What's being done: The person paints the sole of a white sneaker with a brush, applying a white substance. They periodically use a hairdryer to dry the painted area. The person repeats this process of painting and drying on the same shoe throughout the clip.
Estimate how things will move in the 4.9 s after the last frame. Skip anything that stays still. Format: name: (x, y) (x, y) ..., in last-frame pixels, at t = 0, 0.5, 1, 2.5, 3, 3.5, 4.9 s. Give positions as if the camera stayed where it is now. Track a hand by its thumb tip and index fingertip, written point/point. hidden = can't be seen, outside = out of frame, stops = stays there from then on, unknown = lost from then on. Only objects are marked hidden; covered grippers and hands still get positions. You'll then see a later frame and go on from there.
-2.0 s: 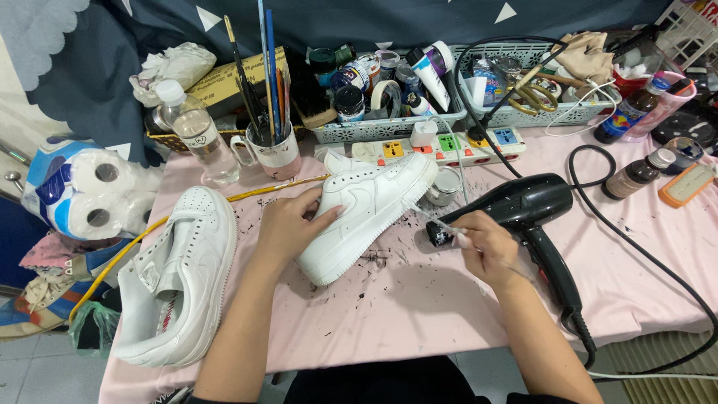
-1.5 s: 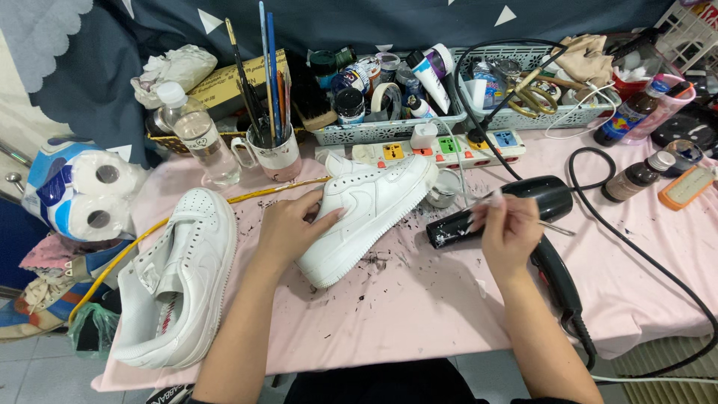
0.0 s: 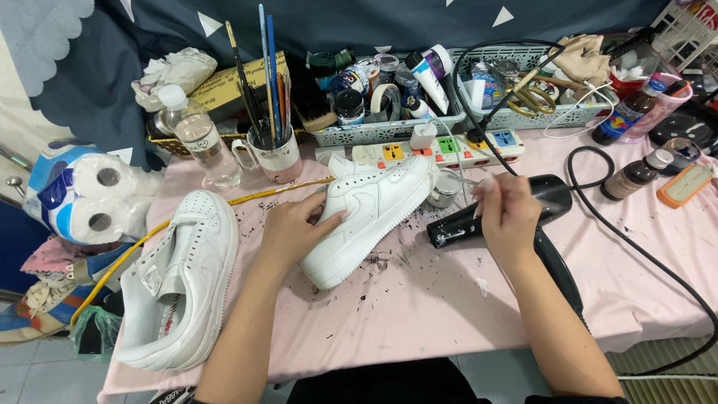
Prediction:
white sneaker: (367, 218) (367, 219) (367, 218) (364, 217) (352, 224) (359, 223) (361, 226)
thin paintbrush: (505, 193) (495, 186) (500, 214) (536, 215) (540, 218) (494, 229) (441, 283)
left hand: (344, 217)/(331, 202) (345, 218)/(331, 205) (346, 217)/(329, 205) (341, 216)/(330, 197) (324, 212)/(325, 203) (331, 213)/(326, 206) (337, 216)/(330, 205)
right hand: (489, 180)/(494, 187) (483, 177)/(486, 186) (483, 198)/(488, 207) (523, 199)/(525, 202) (531, 205)/(529, 210) (478, 215)/(482, 221) (432, 275)/(441, 277)

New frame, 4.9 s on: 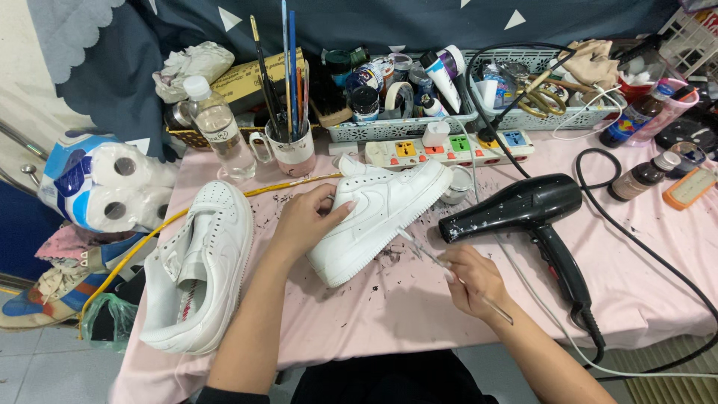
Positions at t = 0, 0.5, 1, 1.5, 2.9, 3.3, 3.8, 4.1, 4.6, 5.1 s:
thin paintbrush: (454, 275) (456, 276) (463, 283) (452, 275) (479, 238) (477, 255) (484, 263) (495, 245) (501, 220) (475, 258)
right hand: (446, 267)/(455, 269) (444, 271)/(454, 267) (448, 266)/(459, 270) (441, 270)/(453, 269) (463, 230)/(460, 235) (452, 241)/(466, 250) (471, 250)/(482, 253) (489, 232)/(494, 232) (491, 213)/(493, 221) (464, 247)/(477, 256)

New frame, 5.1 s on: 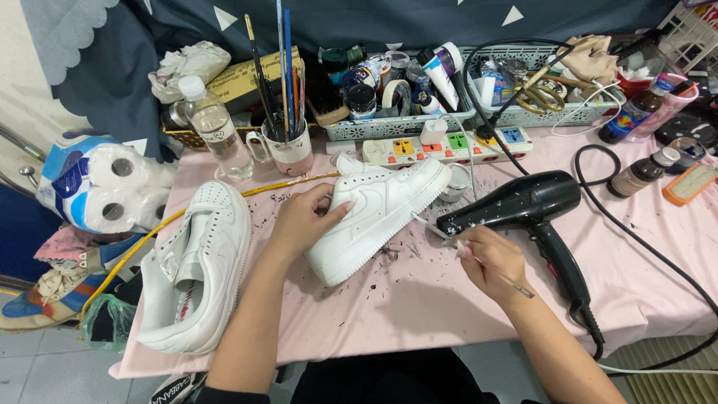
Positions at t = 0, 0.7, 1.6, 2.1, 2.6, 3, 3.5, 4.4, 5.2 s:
white sneaker: (375, 217) (374, 218) (374, 217) (372, 216) (372, 216) (362, 224) stops
thin paintbrush: (472, 256) (474, 260) (527, 226) (493, 162) (495, 157) (573, 176) (481, 214) (484, 218) (475, 240)
left hand: (351, 209)/(341, 201) (350, 209)/(342, 197) (352, 209)/(340, 197) (347, 207)/(339, 198) (348, 207)/(340, 196) (329, 220)/(321, 201) (329, 230)/(322, 211) stops
right hand: (461, 245)/(474, 254) (458, 256)/(474, 252) (518, 215)/(521, 213) (477, 157)/(489, 161) (476, 155)/(485, 153) (569, 161)/(556, 174) (502, 195)/(502, 204) (483, 209)/(487, 215) (465, 231)/(469, 234)

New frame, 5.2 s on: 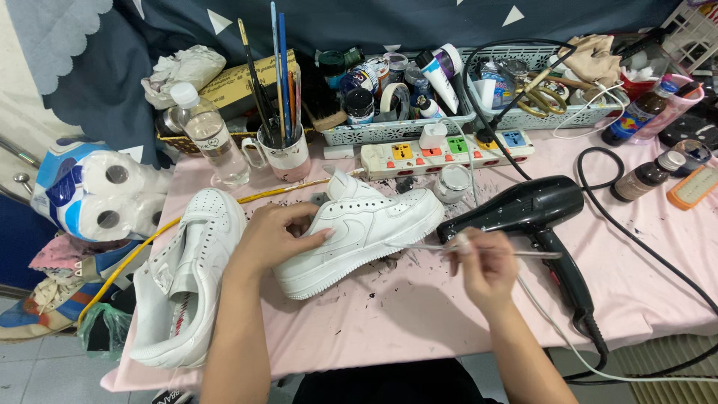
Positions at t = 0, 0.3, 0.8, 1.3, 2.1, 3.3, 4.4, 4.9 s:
white sneaker: (358, 237) (358, 237) (360, 237) (359, 238) (359, 238) (359, 238) (371, 199) (362, 182)
thin paintbrush: (477, 250) (515, 245) (505, 255) (500, 262) (474, 288) (465, 287) (492, 228) (469, 259)
left hand: (328, 238)/(320, 218) (327, 239)/(320, 219) (329, 238)/(322, 218) (327, 239)/(322, 217) (329, 239)/(322, 217) (329, 238)/(323, 216) (338, 204)/(336, 204) (334, 204)/(328, 209)
right hand: (466, 241)/(470, 244) (502, 233)/(507, 234) (485, 244)/(489, 245) (475, 248)/(478, 253) (455, 269)/(466, 273) (449, 272)/(457, 272) (481, 204)/(487, 205) (445, 240)/(449, 241)

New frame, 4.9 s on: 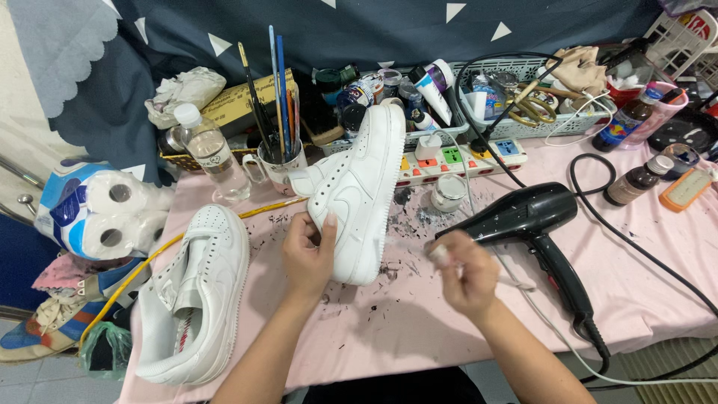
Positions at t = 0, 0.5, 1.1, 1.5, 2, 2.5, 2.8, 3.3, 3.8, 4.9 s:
white sneaker: (359, 195) (359, 192) (360, 194) (361, 199) (368, 203) (367, 202) (364, 203) (362, 216) (366, 218) (359, 228)
thin paintbrush: (466, 269) (443, 282) (427, 300) (495, 214) (494, 204) (489, 166) (500, 170) stops
black hairdryer: (524, 215) (524, 215) (524, 215) (524, 215) (524, 215) (524, 215) (524, 215) (529, 218) (592, 167) (511, 84)
right hand: (440, 251)/(444, 252) (422, 264)/(430, 271) (414, 290)/(424, 298) (483, 209)/(484, 207) (477, 196)/(481, 193) (487, 163)/(497, 166) (544, 199)/(581, 202) (534, 268)/(544, 251) (570, 233)/(595, 209) (531, 153)/(543, 113)

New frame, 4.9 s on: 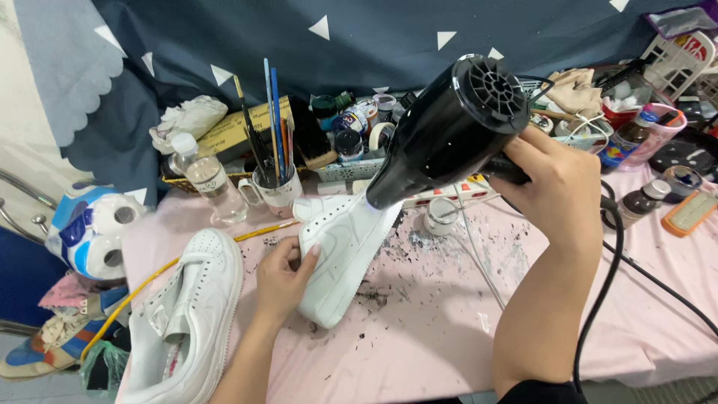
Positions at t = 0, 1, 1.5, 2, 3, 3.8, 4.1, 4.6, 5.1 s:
black hairdryer: (451, 132) (484, 111) (496, 99) (491, 114) (487, 103) (485, 111) (469, 118) (430, 148) (406, 168)
right hand: (494, 181)/(500, 144) (509, 168)/(513, 131) (523, 161)/(536, 127) (515, 168)/(523, 131) (518, 162)/(527, 131) (515, 165)/(526, 133) (506, 174)/(515, 137) (483, 192)/(477, 150) (465, 208)/(452, 165)

